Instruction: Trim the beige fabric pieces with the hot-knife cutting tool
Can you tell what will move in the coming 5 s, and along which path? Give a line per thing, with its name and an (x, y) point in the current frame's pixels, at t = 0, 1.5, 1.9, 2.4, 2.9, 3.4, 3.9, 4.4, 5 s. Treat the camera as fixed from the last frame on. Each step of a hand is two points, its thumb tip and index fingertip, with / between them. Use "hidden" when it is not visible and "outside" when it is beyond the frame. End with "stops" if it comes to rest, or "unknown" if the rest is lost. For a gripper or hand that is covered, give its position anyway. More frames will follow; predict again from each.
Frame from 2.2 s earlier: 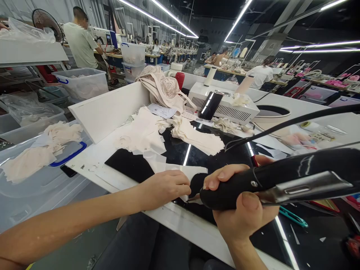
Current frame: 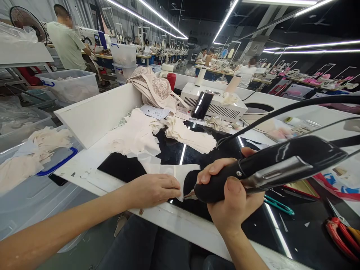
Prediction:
black hot-knife cutting tool: (262, 170) (269, 144) (266, 144) (264, 143) (268, 148) (262, 146) (266, 148) (253, 143) (256, 144)
beige fabric piece: (170, 173) (164, 194) (163, 193) (163, 193) (163, 193) (163, 194) (168, 196) stops
left hand: (173, 194)/(182, 198) (193, 183)/(200, 182) (190, 187)/(196, 181) (192, 185)/(195, 181) (191, 184)/(196, 180) (190, 185)/(196, 181) (184, 180)/(188, 182) stops
right hand: (228, 173)/(243, 151) (245, 144)/(258, 132) (243, 145)/(254, 135) (238, 145)/(254, 131) (242, 149)/(252, 140) (237, 146)/(250, 135) (238, 149)/(254, 136) (230, 143)/(245, 131) (232, 143)/(248, 132)

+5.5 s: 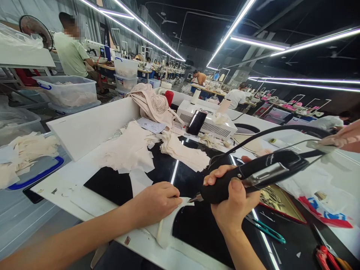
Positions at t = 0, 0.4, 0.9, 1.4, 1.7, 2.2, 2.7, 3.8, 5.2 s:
black hot-knife cutting tool: (251, 175) (246, 178) (252, 181) (249, 182) (252, 187) (260, 199) (266, 204) (276, 202) (239, 176)
beige fabric piece: (160, 222) (160, 222) (160, 223) (161, 221) (166, 221) (169, 199) (169, 200) (167, 197) (166, 195)
left hand: (178, 202)/(181, 204) (177, 201)/(183, 203) (176, 201)/(182, 202) (174, 199)/(181, 201) (158, 205)/(172, 208) (162, 201)/(175, 202) (166, 199)/(177, 204) (176, 249)/(186, 213) (173, 250)/(185, 216)
right hand: (230, 174)/(241, 161) (224, 177)/(238, 163) (231, 178)/(246, 164) (228, 177)/(243, 164) (231, 181)/(247, 168) (234, 190)/(252, 180) (234, 193)/(256, 184) (237, 193)/(259, 180) (216, 171)/(230, 164)

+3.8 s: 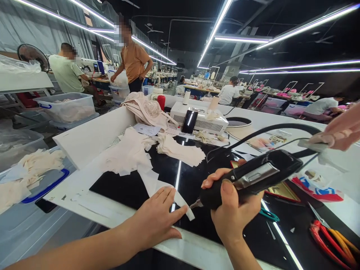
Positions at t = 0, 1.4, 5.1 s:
black hot-knife cutting tool: (249, 178) (220, 162) hidden
beige fabric piece: (168, 194) (166, 192) (171, 201)
left hand: (180, 239)/(186, 206) (176, 240)/(185, 209) (164, 191)/(176, 193)
right hand: (218, 176)/(237, 164) (202, 161)/(213, 153) unknown

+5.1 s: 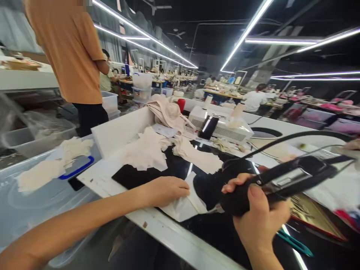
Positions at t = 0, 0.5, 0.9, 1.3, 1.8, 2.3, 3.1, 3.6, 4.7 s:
black hot-knife cutting tool: hidden (273, 184) (267, 188) (268, 191) (274, 193) (275, 194) (274, 191) (257, 185) (248, 178)
beige fabric piece: (183, 204) (182, 206) (181, 206) (171, 201) (172, 200) (170, 200) (172, 200) (172, 198) (177, 203)
left hand: (177, 192)/(190, 197) (173, 193)/(188, 196) (171, 193)/(184, 198) (197, 220)/(201, 227) (193, 216)/(196, 218) (193, 223)/(198, 218) (187, 219)/(196, 218) (187, 220)/(198, 220) (184, 222)/(191, 209)

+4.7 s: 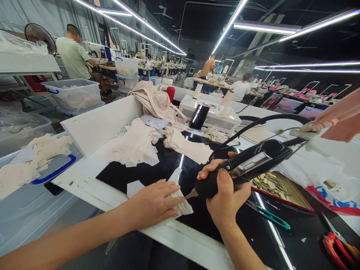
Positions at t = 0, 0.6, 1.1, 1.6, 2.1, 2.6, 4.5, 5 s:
black hot-knife cutting tool: (241, 168) (242, 168) (235, 163) (227, 158) (234, 165) (235, 166) hidden hidden
beige fabric piece: (169, 197) (168, 197) (169, 197) (169, 198) (166, 208) (164, 207) hidden hidden
left hand: (177, 214)/(184, 200) (175, 211)/(182, 199) (177, 212)/(183, 200) (177, 218)/(184, 201) (170, 184)/(182, 186) (161, 181)/(178, 188) unknown
right hand: (217, 167)/(230, 157) (218, 167)/(230, 157) (213, 161)/(225, 151) (209, 157)/(220, 149) (211, 163)/(224, 153) (213, 165)/(225, 155) unknown

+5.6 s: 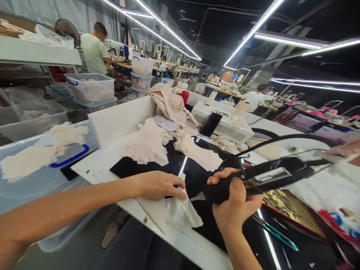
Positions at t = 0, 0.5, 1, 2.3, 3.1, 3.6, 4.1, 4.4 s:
black hot-knife cutting tool: (256, 178) (280, 177) (270, 173) (301, 168) hidden hidden hidden hidden
beige fabric piece: (172, 210) (172, 208) (170, 208) (169, 208) (188, 212) (190, 183) (198, 153) (196, 154)
left hand: (170, 189)/(183, 200) (168, 188)/(182, 199) (168, 188)/(184, 198) (173, 184)/(186, 189) (202, 189)/(203, 193) (179, 151)/(182, 165) (189, 134)/(185, 136) (186, 137)/(182, 136)
right hand: (234, 176)/(248, 171) (231, 170)/(242, 166) (224, 166)/(235, 161) (229, 161)/(235, 162) (201, 175)/(181, 188) (186, 160)/(185, 169) (204, 145)/(203, 147) (210, 150)/(209, 149)

